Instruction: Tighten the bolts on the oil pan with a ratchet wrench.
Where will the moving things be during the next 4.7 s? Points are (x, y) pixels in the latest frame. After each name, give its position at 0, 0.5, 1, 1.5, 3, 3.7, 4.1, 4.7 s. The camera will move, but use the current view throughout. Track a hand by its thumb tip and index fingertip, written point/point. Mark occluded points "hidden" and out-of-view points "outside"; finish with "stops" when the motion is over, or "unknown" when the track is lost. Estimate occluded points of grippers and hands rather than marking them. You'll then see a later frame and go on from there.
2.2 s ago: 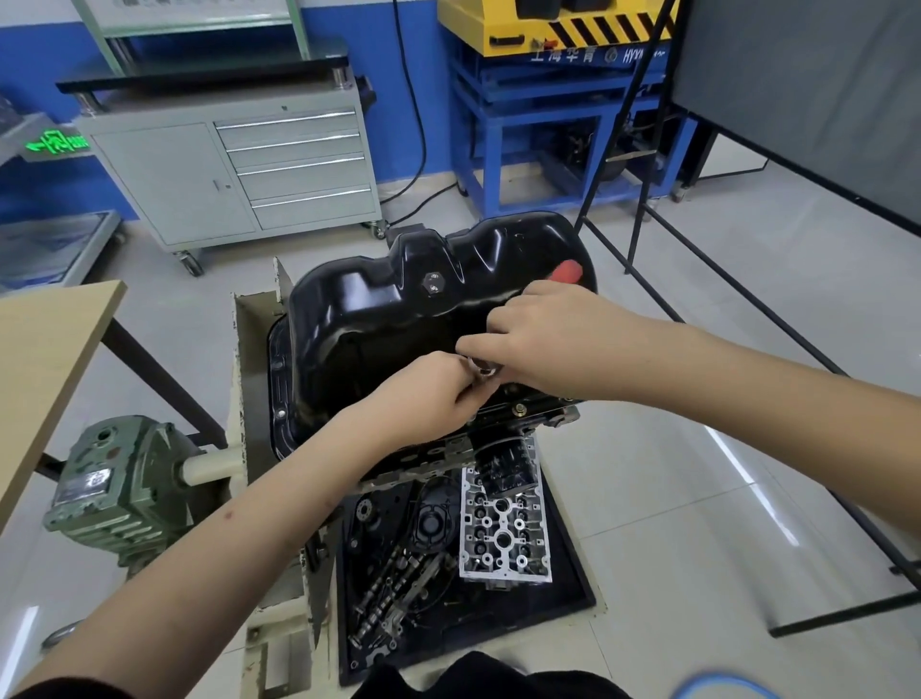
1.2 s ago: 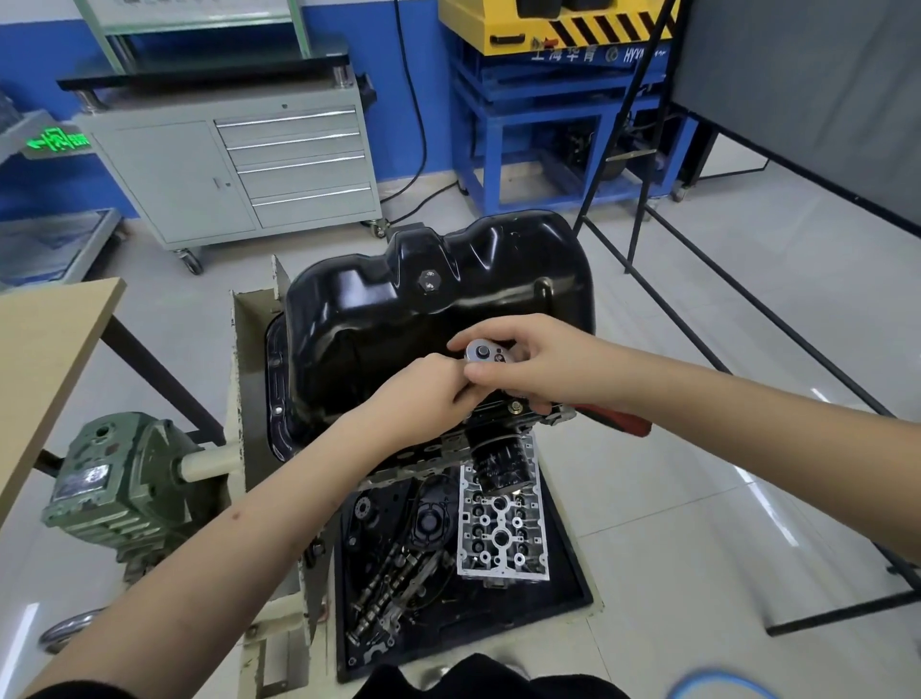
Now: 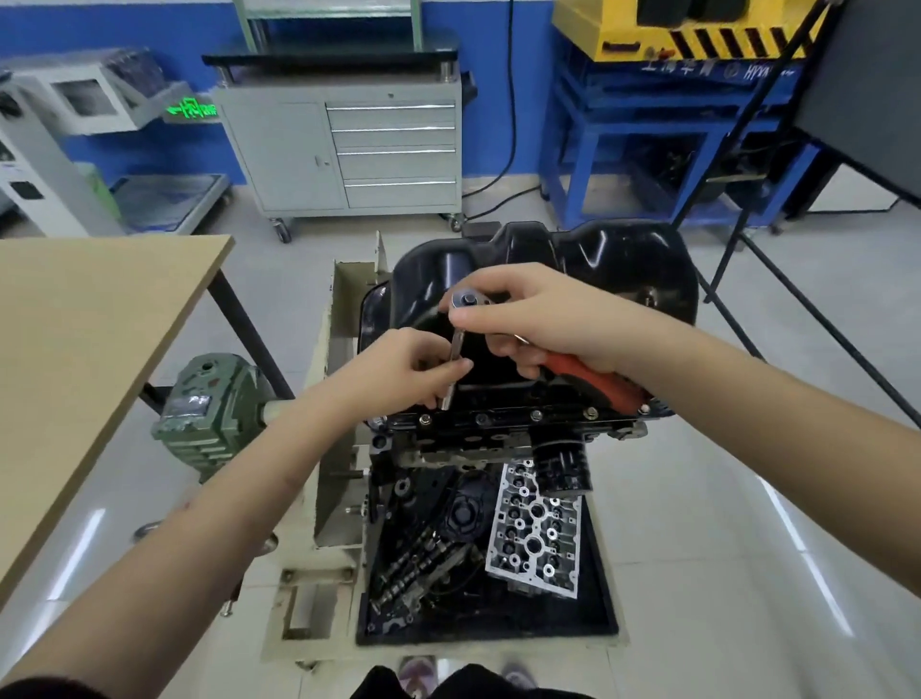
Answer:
red-handled ratchet wrench: (544, 355) (501, 377) (465, 336) (463, 343) (469, 421) (444, 360) (445, 358) (483, 431)
left hand: (472, 361)/(449, 382) (442, 377)/(426, 398) (440, 384)/(436, 391) (442, 378)/(415, 394) (440, 369)/(398, 388) (441, 378)/(411, 397) (445, 375)/(406, 397) (449, 375)/(409, 393)
right hand: (443, 310)/(439, 323) (404, 330)/(392, 330) (405, 349)/(385, 319) (422, 356)/(412, 325) (388, 352)/(439, 346) (392, 366)/(421, 335) (400, 359)/(417, 329) (400, 362)/(450, 344)

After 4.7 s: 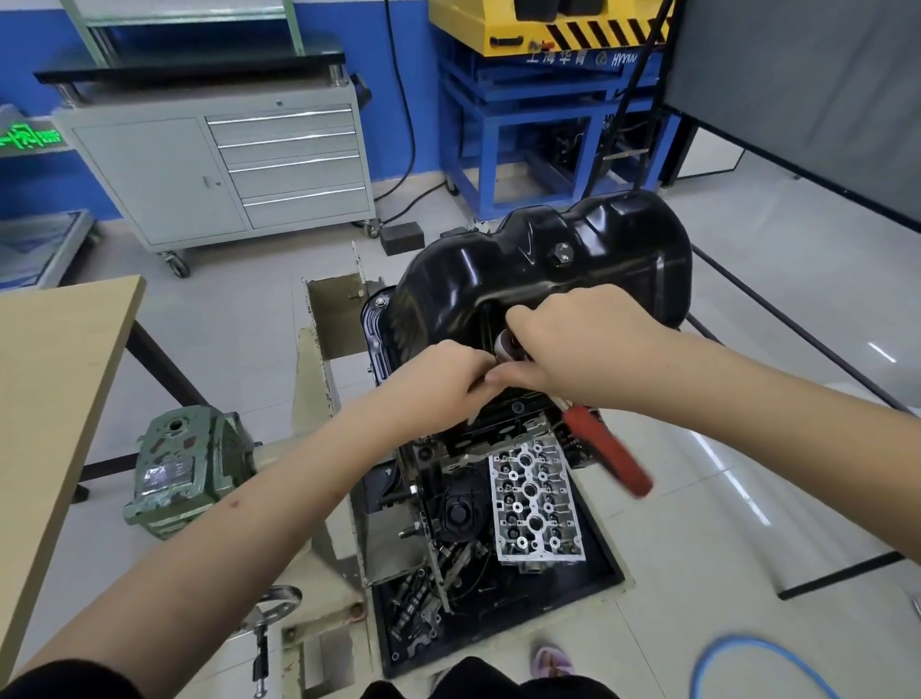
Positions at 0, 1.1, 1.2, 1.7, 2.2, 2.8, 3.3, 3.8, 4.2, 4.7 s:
red-handled ratchet wrench: (568, 411) (505, 343) (555, 411) (571, 400) (513, 349) (504, 347) (548, 417) (556, 409) (556, 421) (514, 345)
right hand: (475, 361)/(521, 333) (476, 346)/(496, 331) (467, 357)/(526, 334) (471, 358)/(522, 336) (489, 348)/(472, 324) (461, 354)/(498, 330) (465, 356)/(513, 330) (467, 355)/(517, 336) (470, 368)/(534, 348) (468, 351)/(496, 325)

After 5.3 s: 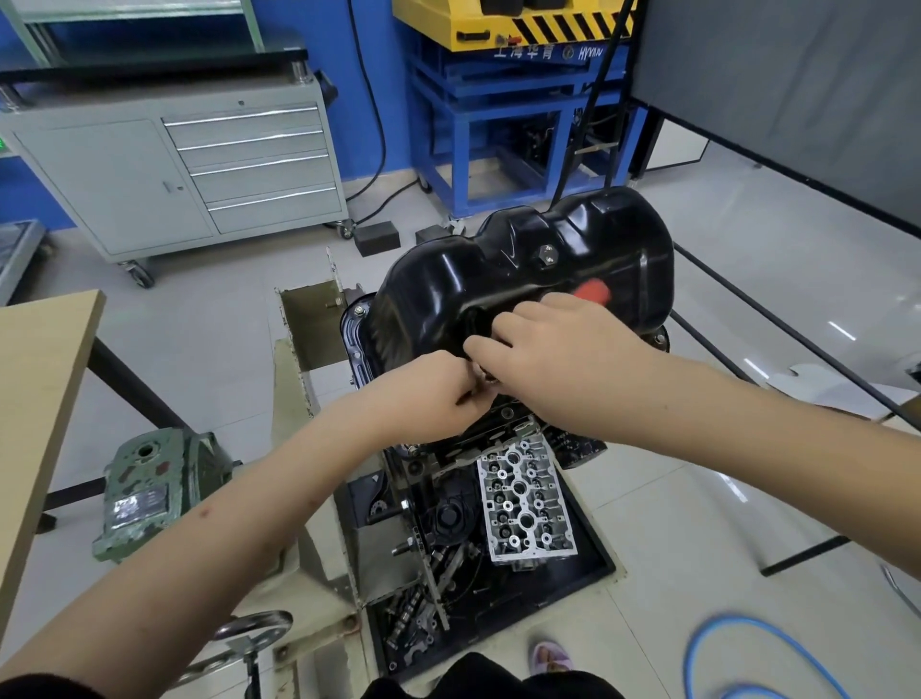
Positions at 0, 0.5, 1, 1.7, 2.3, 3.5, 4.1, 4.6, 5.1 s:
red-handled ratchet wrench: (538, 331) (552, 399) (550, 419) (531, 338) (545, 422) (563, 412) (499, 359) (535, 339) (523, 326)
left hand: (490, 382)/(458, 410) (487, 382)/(465, 409) (482, 374)/(464, 401) (484, 385)/(470, 406) (486, 371)/(460, 398) (496, 375)/(475, 401) (483, 370)/(458, 404) stops
right hand: (493, 367)/(485, 354) (459, 376)/(491, 349) (451, 366)/(451, 314) (471, 369)/(458, 339) (455, 368)/(489, 326) (468, 378)/(523, 360) (470, 362)/(461, 335) (481, 366)/(456, 336) (484, 363)/(457, 338)

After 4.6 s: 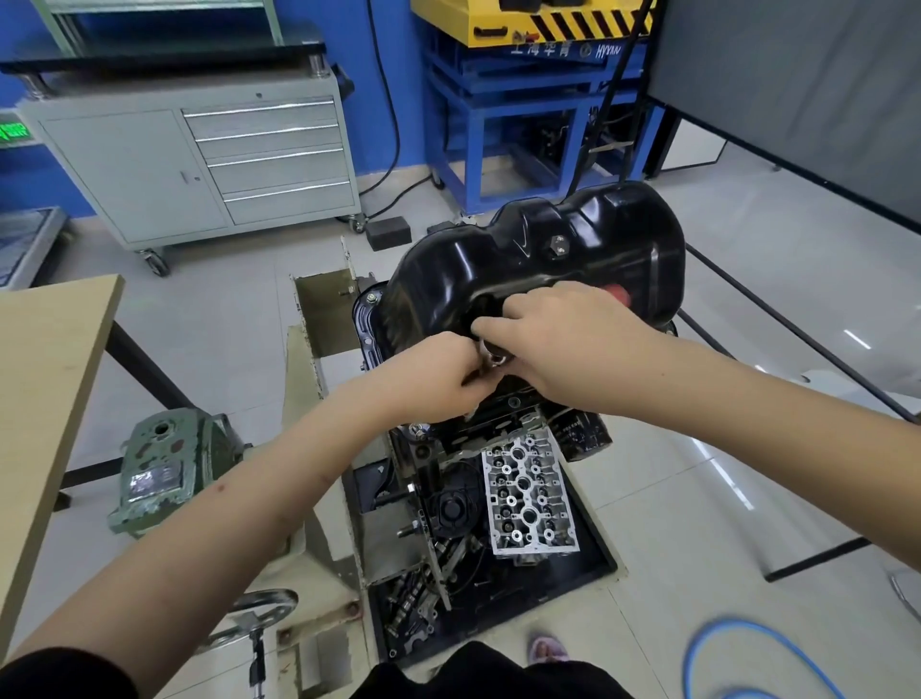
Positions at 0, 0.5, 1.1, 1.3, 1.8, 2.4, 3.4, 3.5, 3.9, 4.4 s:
red-handled ratchet wrench: (544, 326) (533, 313) (550, 428) (551, 337) (507, 353) (547, 371) (526, 424) (524, 426) (518, 427) (562, 348)
left hand: (499, 363)/(466, 386) (500, 364)/(465, 386) (483, 373)/(477, 388) (494, 374)/(468, 395) (483, 374)/(465, 393) (495, 364)/(472, 389) (474, 374)/(472, 391) (474, 374)/(471, 393) (469, 374)/(468, 398) (481, 313)/(466, 355)
right hand: (490, 350)/(466, 321) (493, 348)/(468, 323) (470, 375)/(532, 352) (492, 362)/(472, 337) (468, 361)/(475, 329) (461, 346)/(500, 334) (460, 343)/(461, 345) (462, 344)/(462, 344) (462, 344)/(463, 341) (502, 234)/(484, 254)

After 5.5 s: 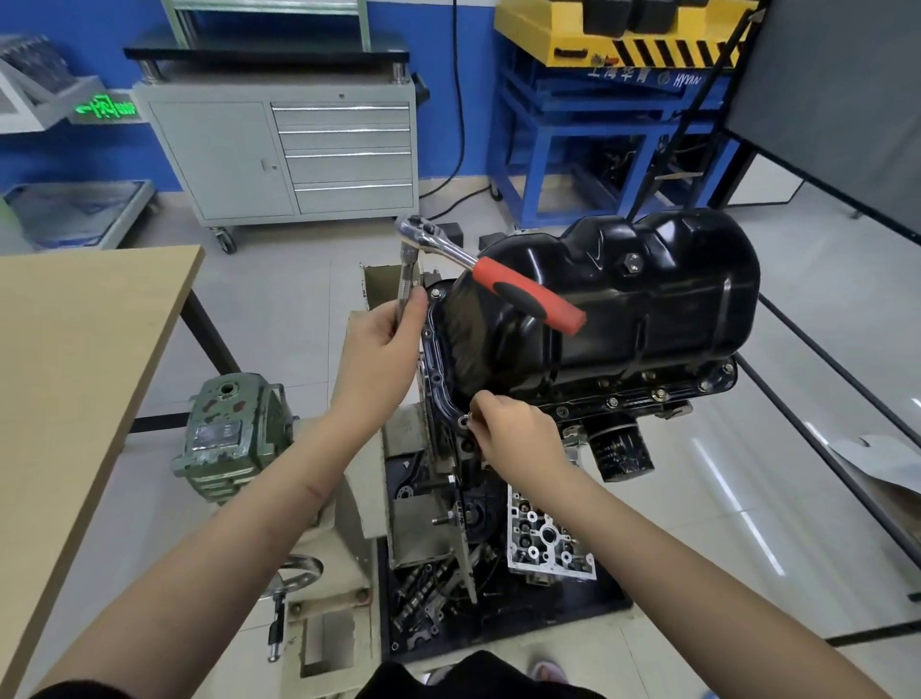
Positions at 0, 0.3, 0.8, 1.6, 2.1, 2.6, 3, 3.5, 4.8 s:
red-handled ratchet wrench: (482, 270) (488, 273) (499, 277) (503, 281) (508, 281) (511, 283) (513, 284) (512, 285) (518, 302)
left hand: (423, 286)/(394, 342) (428, 288)/(400, 345) (437, 285)/(409, 346) (441, 290)/(414, 347) (447, 291)/(415, 345) (448, 291)/(414, 340) (449, 291)/(418, 344) (450, 296)/(416, 347) (447, 306)/(416, 355)
right hand: (468, 407)/(473, 398) (468, 411)/(466, 404) (468, 413)/(464, 408) (484, 444)/(477, 425) (480, 419)/(463, 406) (474, 422)/(472, 410) (474, 418)/(459, 404) (476, 411)/(463, 401) (472, 408)/(463, 412)

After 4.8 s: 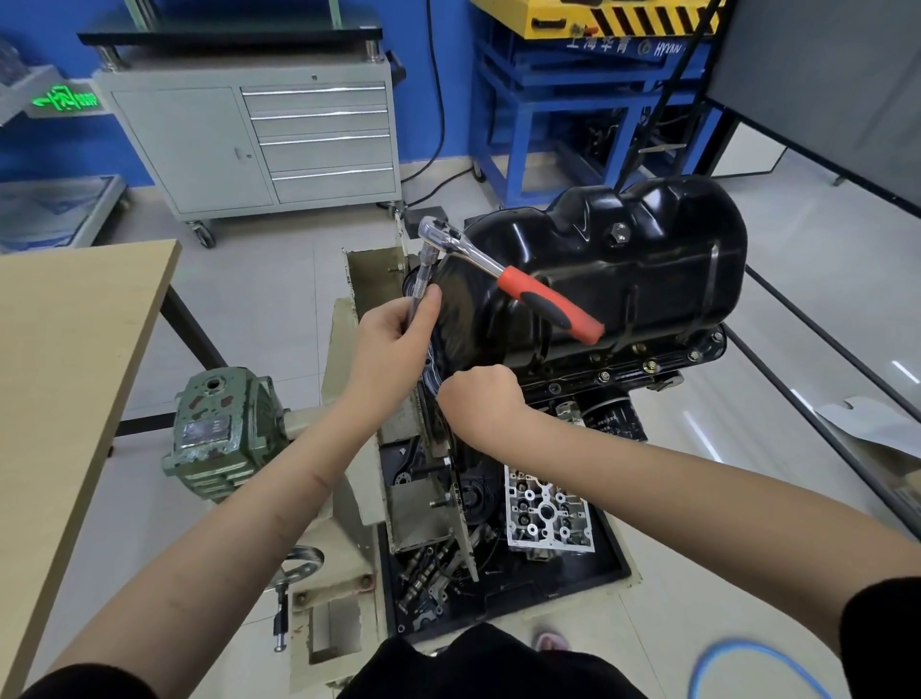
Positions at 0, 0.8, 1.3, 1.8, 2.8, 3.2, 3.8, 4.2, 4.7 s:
red-handled ratchet wrench: (505, 278) (510, 283) (507, 284) (510, 289) (552, 315) (543, 330) (535, 334) (506, 299) (534, 331)
left hand: (432, 286)/(404, 337) (438, 291)/(409, 343) (433, 290)/(407, 346) (437, 293)/(411, 351) (473, 353)/(483, 347) (471, 365)/(484, 357) (472, 366)/(480, 369) (479, 355)/(472, 366) (468, 323)/(454, 352)
right hand: (464, 389)/(455, 394) (467, 400)/(452, 383) (438, 406)/(456, 379) (462, 390)/(460, 379) (487, 290)/(475, 301) (481, 304)/(457, 300) (465, 315)/(453, 313) (466, 307)/(448, 283) (441, 292)/(483, 282)

